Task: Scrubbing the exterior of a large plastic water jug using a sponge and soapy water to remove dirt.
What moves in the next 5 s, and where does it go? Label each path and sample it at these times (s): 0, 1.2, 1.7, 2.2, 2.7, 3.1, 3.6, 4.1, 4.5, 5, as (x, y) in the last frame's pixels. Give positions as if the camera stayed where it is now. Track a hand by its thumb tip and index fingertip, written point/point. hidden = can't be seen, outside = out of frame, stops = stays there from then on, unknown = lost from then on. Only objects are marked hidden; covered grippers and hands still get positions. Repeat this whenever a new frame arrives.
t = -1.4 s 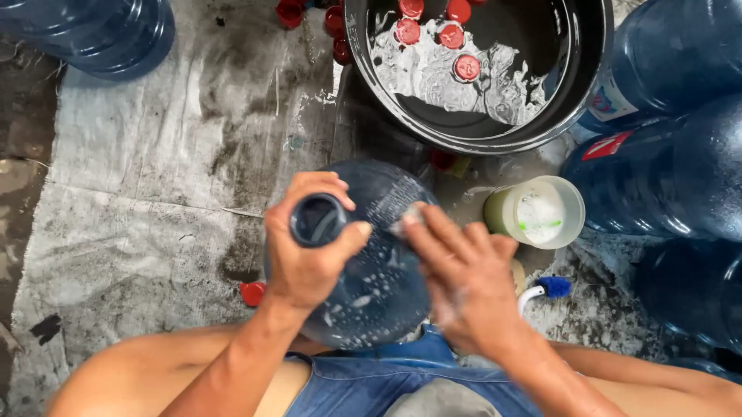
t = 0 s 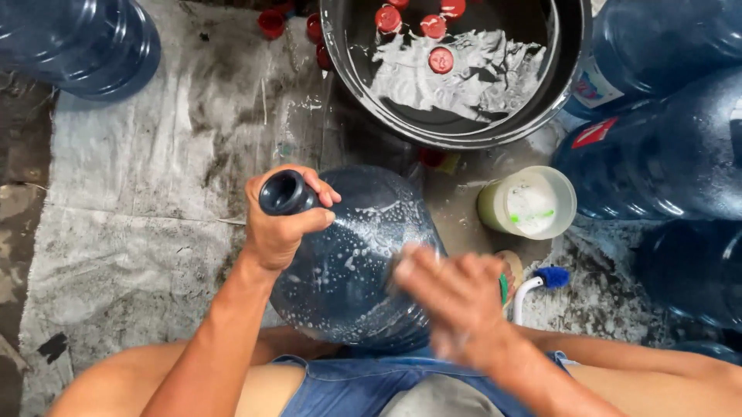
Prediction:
large blue plastic water jug: (357, 255) (349, 259) (352, 265) (345, 269) (344, 267) (351, 270) (360, 267) (362, 261) (360, 259) (352, 258)
small dark sponge: (398, 275) (438, 233) (368, 293) (386, 212) (389, 220) (386, 225) (393, 278) (406, 299) (435, 252) (417, 267)
left hand: (334, 215)/(320, 195) (327, 221)/(316, 201) (348, 251)/(340, 231) (350, 253)/(345, 230) (343, 254)/(338, 230) (337, 263)/(354, 152) (390, 226)/(351, 197) (327, 198)/(311, 185) (325, 198)/(314, 185) (319, 212)/(309, 190)
right hand: (439, 309)/(401, 269) (438, 263)/(449, 222) (401, 373)/(366, 289) (407, 246)/(383, 201) (404, 264)/(389, 211) (394, 252)/(398, 204) (403, 322)/(398, 273) (425, 330)/(418, 302) (442, 280)/(451, 246) (432, 301)/(430, 267)

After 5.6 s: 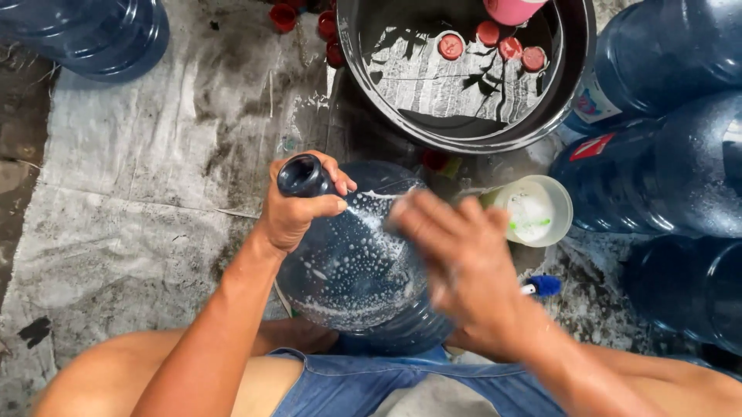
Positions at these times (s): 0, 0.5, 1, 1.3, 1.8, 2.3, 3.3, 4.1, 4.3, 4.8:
small dark sponge: (398, 219) (389, 278) (404, 288) (425, 229) (411, 217) (419, 280) (395, 218) (415, 216) (376, 301) (448, 226)
left hand: (344, 205)/(337, 183) (340, 193)/(330, 177) (345, 207)/(330, 183) (343, 208)/(330, 184) (344, 208)/(332, 182) (337, 210)/(324, 184) (345, 214)/(338, 188) (354, 206)/(345, 174) (345, 175)/(329, 178) (336, 197)/(322, 173)
right hand: (428, 248)/(386, 227) (413, 302)/(395, 274) (420, 371)/(416, 296) (437, 266)/(429, 228) (464, 264)/(407, 220) (422, 313)/(433, 283) (435, 261)/(392, 215) (431, 244)/(415, 198) (400, 350)/(380, 301) (449, 250)/(456, 220)

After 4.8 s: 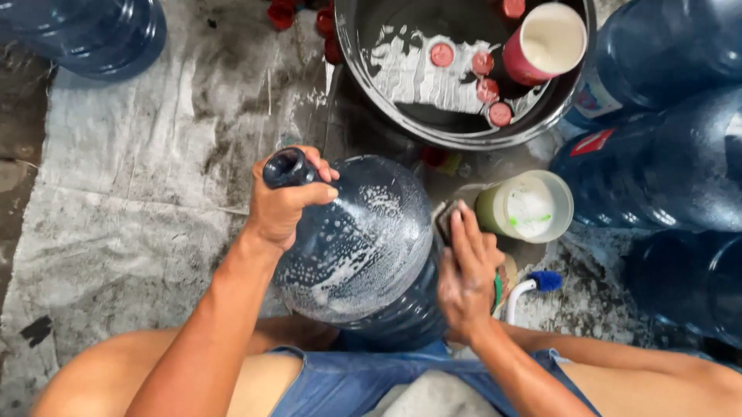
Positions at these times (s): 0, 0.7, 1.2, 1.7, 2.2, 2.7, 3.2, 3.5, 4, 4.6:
small dark sponge: (448, 222) (421, 202) (395, 291) (432, 202) (361, 251) (390, 179) (347, 201) (407, 215) (400, 271) (440, 214)
left hand: (334, 194)/(320, 170) (341, 206)/(332, 180) (327, 207)/(318, 181) (335, 214)/(320, 182) (331, 210)/(324, 182) (336, 207)/(333, 182) (338, 210)/(333, 177) (352, 204)/(339, 176) (343, 193)/(326, 170) (339, 193)/(318, 165)
right hand: (448, 247)/(456, 216) (439, 226)/(421, 188) (410, 317)/(397, 290) (442, 226)/(437, 190) (406, 282)/(354, 244) (416, 202)/(383, 171) (348, 230)/(354, 183) (422, 246)/(412, 198) (423, 314)/(405, 273) (437, 243)/(448, 206)

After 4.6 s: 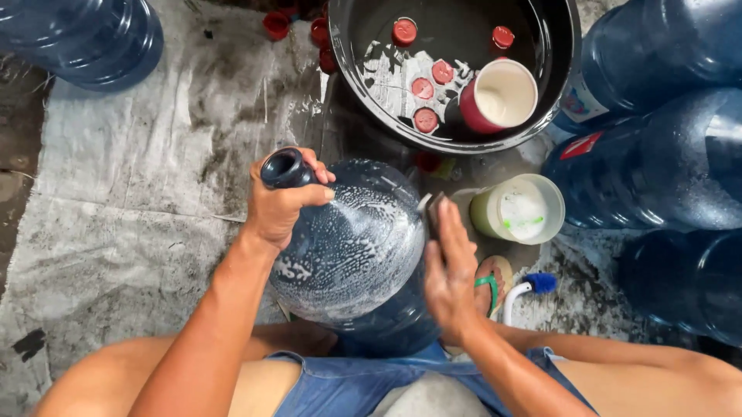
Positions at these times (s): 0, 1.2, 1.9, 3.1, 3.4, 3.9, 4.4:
large blue plastic water jug: (354, 253) (346, 243) (343, 242) (375, 247) (374, 246) (365, 251) (354, 248)
small dark sponge: (435, 215) (386, 220) (418, 229) (522, 197) (391, 228) (415, 190) (366, 210)
left hand: (336, 197)/(315, 169) (329, 196)/(317, 170) (314, 197)/(304, 170) (377, 159)/(354, 160) (377, 158)/(361, 169) (368, 161)/(359, 165) (347, 161)/(317, 134)
right hand: (432, 244)/(443, 207) (415, 252)/(385, 207) (424, 257)/(426, 221) (530, 211)/(527, 194) (413, 263)/(397, 221) (426, 231)/(417, 179) (385, 267)/(368, 201)

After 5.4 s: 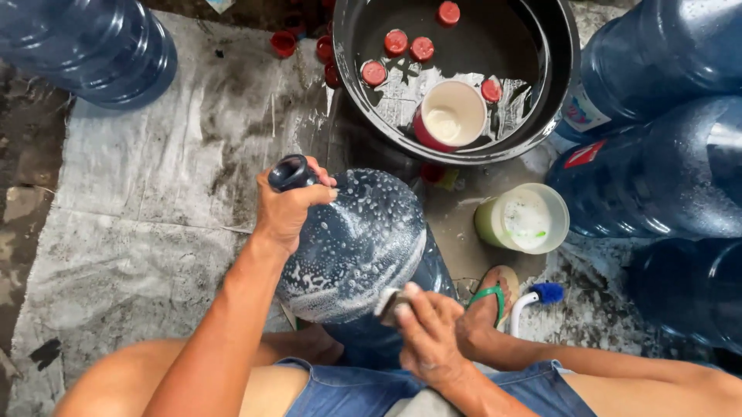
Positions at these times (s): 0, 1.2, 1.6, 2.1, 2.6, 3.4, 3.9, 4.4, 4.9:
large blue plastic water jug: (357, 257) (357, 250) (355, 245) (356, 244) (359, 245) (378, 245) (367, 246) stops
small dark sponge: (392, 306) (432, 211) (425, 203) (379, 230) (411, 179) (521, 212) (436, 205) (379, 256) (403, 178)
left hand: (334, 193)/(321, 178) (332, 198)/(323, 181) (331, 197)/(326, 177) (339, 198)/(337, 178) (336, 197)/(335, 175) (370, 161)/(341, 156) (348, 171)/(338, 160) (350, 168)/(338, 156) (356, 175)/(346, 162)
right hand: (406, 342)/(403, 308) (436, 238)/(439, 202) (431, 237)/(431, 201) (433, 266)/(379, 225) (432, 212)/(416, 170) (525, 220)/(526, 210) (441, 233)/(445, 200) (411, 297)/(389, 256) (429, 208)/(402, 173)

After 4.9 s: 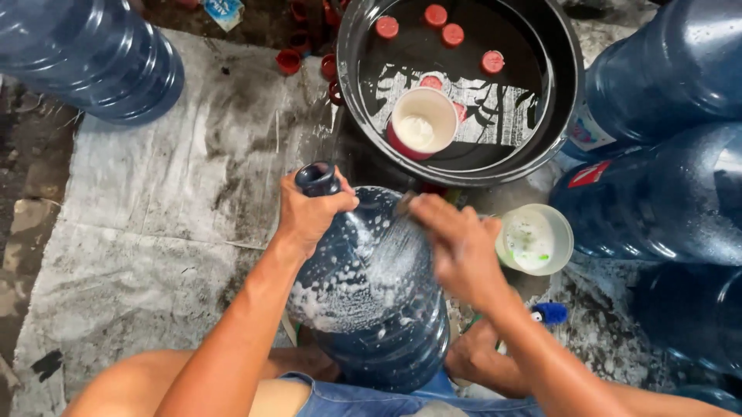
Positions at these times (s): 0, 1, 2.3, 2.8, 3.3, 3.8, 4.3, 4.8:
large blue plastic water jug: (365, 276) (355, 279) (351, 279) (383, 289) (382, 268) (374, 262) (368, 268) (364, 264)
small dark sponge: (406, 207) (418, 228) (398, 302) (485, 243) (529, 231) (414, 218) (408, 227) (382, 309)
left hand: (359, 203)/(348, 191) (341, 228)/(324, 199) (336, 212)/(327, 200) (335, 205)/(319, 194) (310, 204)/(287, 213) (297, 214)/(279, 226) (283, 219)/(265, 225) (279, 211)/(263, 209)
right hand: (432, 237)/(404, 203) (433, 259)/(424, 229) (431, 335)/(418, 306) (490, 262)/(490, 232) (534, 241)/(532, 225) (413, 245)/(419, 211) (422, 264)/(411, 228) (424, 335)/(389, 312)

